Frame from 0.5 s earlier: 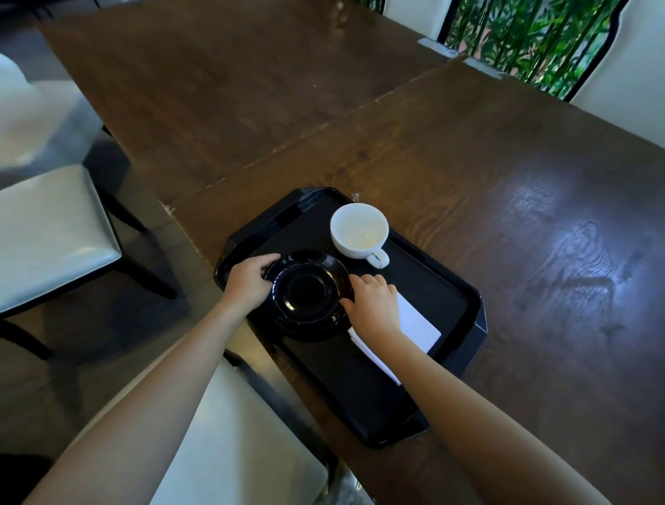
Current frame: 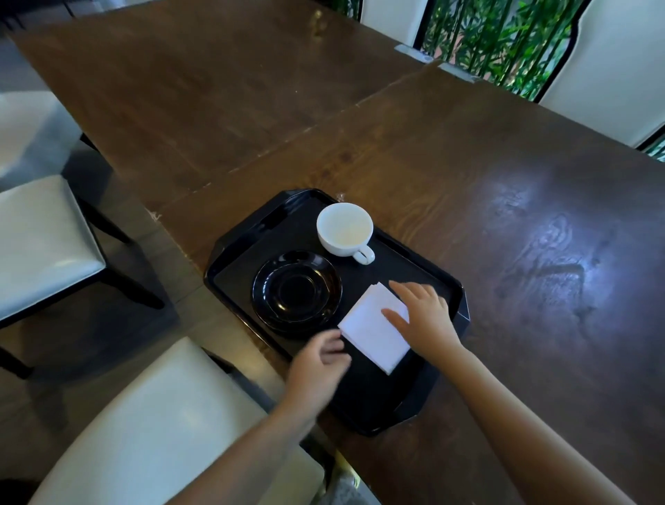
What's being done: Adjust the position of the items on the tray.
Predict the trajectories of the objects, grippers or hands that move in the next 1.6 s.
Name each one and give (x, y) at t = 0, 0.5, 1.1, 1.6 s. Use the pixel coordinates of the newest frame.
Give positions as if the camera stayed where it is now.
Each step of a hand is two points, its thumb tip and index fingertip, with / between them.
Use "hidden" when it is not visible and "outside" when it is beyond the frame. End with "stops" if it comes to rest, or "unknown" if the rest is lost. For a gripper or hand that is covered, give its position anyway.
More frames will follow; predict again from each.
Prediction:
white folded napkin: (376, 328) (380, 327) (383, 316) (384, 313)
left hand: (345, 356)/(340, 329) (368, 353)/(345, 319) (372, 343)/(349, 311) (373, 341)/(355, 308)
right hand: (384, 305)/(392, 277) (381, 343)/(392, 291) (385, 331)/(393, 281) (386, 325)/(397, 279)

